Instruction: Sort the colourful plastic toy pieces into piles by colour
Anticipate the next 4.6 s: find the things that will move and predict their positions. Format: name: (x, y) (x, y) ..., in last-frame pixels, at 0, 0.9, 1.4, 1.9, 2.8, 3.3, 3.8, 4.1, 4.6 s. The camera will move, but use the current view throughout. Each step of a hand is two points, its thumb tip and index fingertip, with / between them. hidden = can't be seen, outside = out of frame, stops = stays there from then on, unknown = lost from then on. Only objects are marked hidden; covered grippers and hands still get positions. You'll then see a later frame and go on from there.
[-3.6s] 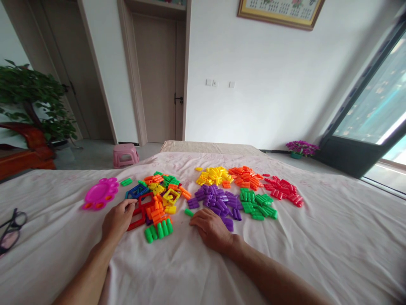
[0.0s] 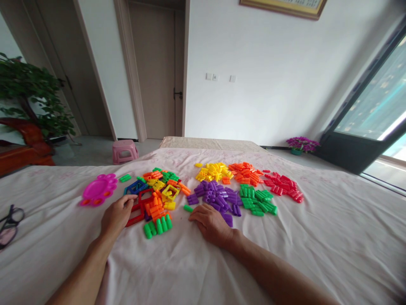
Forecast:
left hand: (131, 200)/(135, 198) (132, 200)/(135, 198) (132, 200)/(135, 198) (132, 200)/(135, 198) (132, 200)/(135, 198) (132, 200)/(135, 198) (137, 200)/(137, 197) (143, 201)/(142, 196) (145, 206)/(147, 196)

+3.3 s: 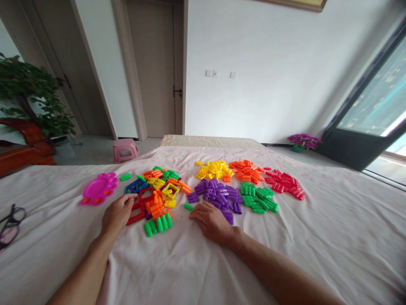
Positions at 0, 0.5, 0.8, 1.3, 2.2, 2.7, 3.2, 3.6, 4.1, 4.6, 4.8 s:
yellow square frame: (171, 191) (171, 191) (171, 191) (171, 191) (171, 191) (170, 189) (165, 191) (164, 193) (163, 194) (162, 196) (164, 198)
yellow rectangular frame: hidden hidden hidden hidden hidden hidden (158, 203) (155, 204) (156, 236) stops
red plastic frame: (147, 196) (147, 196) (147, 196) (149, 197) (144, 195) (141, 190) (152, 192) (157, 196) hidden hidden hidden
left hand: (132, 199)/(135, 196) (137, 198)/(138, 196) (143, 199)/(142, 195) (145, 204)/(147, 195) (134, 193)/(137, 191) (139, 193)/(136, 192) (152, 194)/(152, 185) (151, 193)/(156, 185) (156, 199)/(156, 189) (158, 205)/(151, 194) (159, 209)/(151, 200)
right hand: (197, 219)/(189, 220) (197, 219)/(189, 221) (197, 219)/(189, 220) (198, 218)/(189, 221) (184, 210)/(175, 207) (170, 198)/(167, 192) (175, 190)/(173, 185) (173, 194)/(168, 189) (172, 196)/(168, 191) (167, 202)/(165, 195) (167, 203)/(167, 191)

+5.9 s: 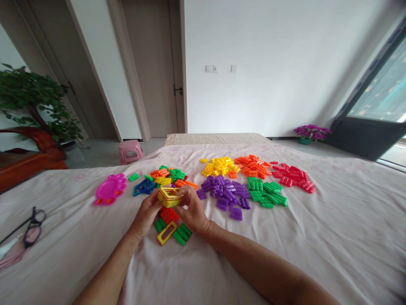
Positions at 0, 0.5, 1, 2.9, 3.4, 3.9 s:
yellow square frame: (169, 197) (164, 201) (157, 201) hidden (101, 204) (101, 204)
red square frame: (142, 214) (142, 214) (142, 214) (142, 214) (142, 211) (118, 208)
right hand: (172, 207)/(178, 198) (168, 212)/(175, 207) (171, 207)/(171, 206) (182, 205)/(175, 195) (182, 206)/(174, 199) (181, 206)/(172, 202)

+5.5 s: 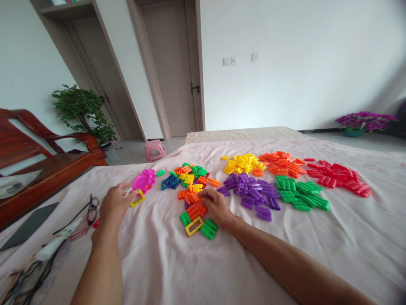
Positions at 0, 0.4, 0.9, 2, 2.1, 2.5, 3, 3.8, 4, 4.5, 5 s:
bunch of blue frames: (170, 182) (170, 182) (165, 191) (173, 187) (174, 188) (169, 189) (154, 190) stops
green three-peg block: (209, 229) (209, 229) (209, 229) (209, 229) (209, 229) (209, 229) (209, 229) (216, 222) (206, 207) (202, 205) (202, 205)
yellow peg block: hidden (208, 182) (208, 182) (208, 182) (208, 182) (208, 182) (208, 182) (208, 182) (208, 182) (209, 187) (228, 161)
left hand: (137, 190)/(131, 187) (170, 188)/(167, 184) (160, 189)/(157, 193) (176, 193)/(171, 183) (176, 193)/(171, 184) (172, 193)/(166, 185) (198, 202)/(199, 190) (214, 225)/(216, 208) (203, 207)/(207, 198) (177, 192)/(179, 185) (178, 192)/(178, 185)
right hand: (207, 201)/(198, 198) (207, 201)/(198, 197) (206, 201)/(197, 198) (206, 202)/(197, 199) (206, 202)/(197, 199) (207, 202)/(197, 198) (209, 190)/(204, 185) (213, 185)/(208, 181) (214, 185)/(209, 181) (205, 194)/(201, 190) (226, 170)/(223, 163)

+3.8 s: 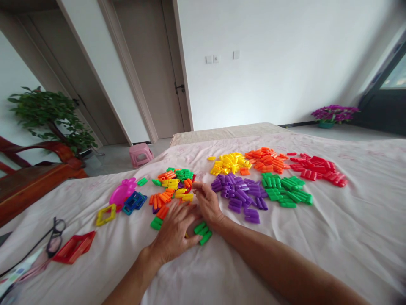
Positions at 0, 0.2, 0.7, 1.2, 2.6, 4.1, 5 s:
green three-peg block: (203, 232) (191, 215) (188, 214) stops
yellow peg block: (187, 197) (187, 197) (186, 199) (204, 168) hidden hidden hidden
yellow peg block: (181, 192) (181, 192) (181, 192) (181, 192) (212, 163) hidden hidden
orange peg block: (200, 187) (200, 187) (200, 187) (200, 187) (200, 187) hidden (282, 157)
left hand: (200, 236)/(201, 216) (188, 217)/(192, 206) (159, 203)/(161, 195) (160, 203)/(161, 194) (159, 202)/(162, 196) (166, 200)/(168, 198) (169, 204)/(170, 199)
right hand: (197, 191)/(192, 187) (198, 191)/(193, 187) (190, 201)/(186, 197) (210, 173)/(207, 166) (215, 167)/(213, 160) (182, 200)/(176, 195) (265, 159)/(263, 151)

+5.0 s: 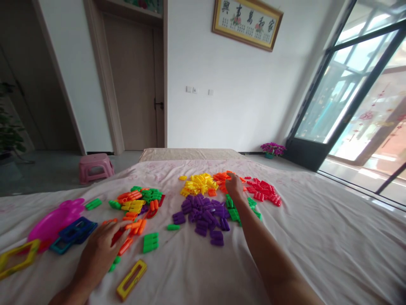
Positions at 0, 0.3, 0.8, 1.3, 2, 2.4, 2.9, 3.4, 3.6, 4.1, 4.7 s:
orange peg block: (154, 206) (154, 206) (154, 206) (154, 206) (154, 206) (154, 206) (154, 206) (151, 205) (152, 204) (191, 179) (215, 177)
right hand: (229, 181)/(227, 174) (213, 190)/(210, 188) (226, 175)/(224, 170) (163, 220)/(159, 210) (194, 194)/(195, 195) (232, 175)/(235, 172) (171, 214)/(163, 206) (151, 205)/(153, 204) (154, 206)/(154, 205) (193, 183)/(190, 177) (216, 181)/(213, 176)

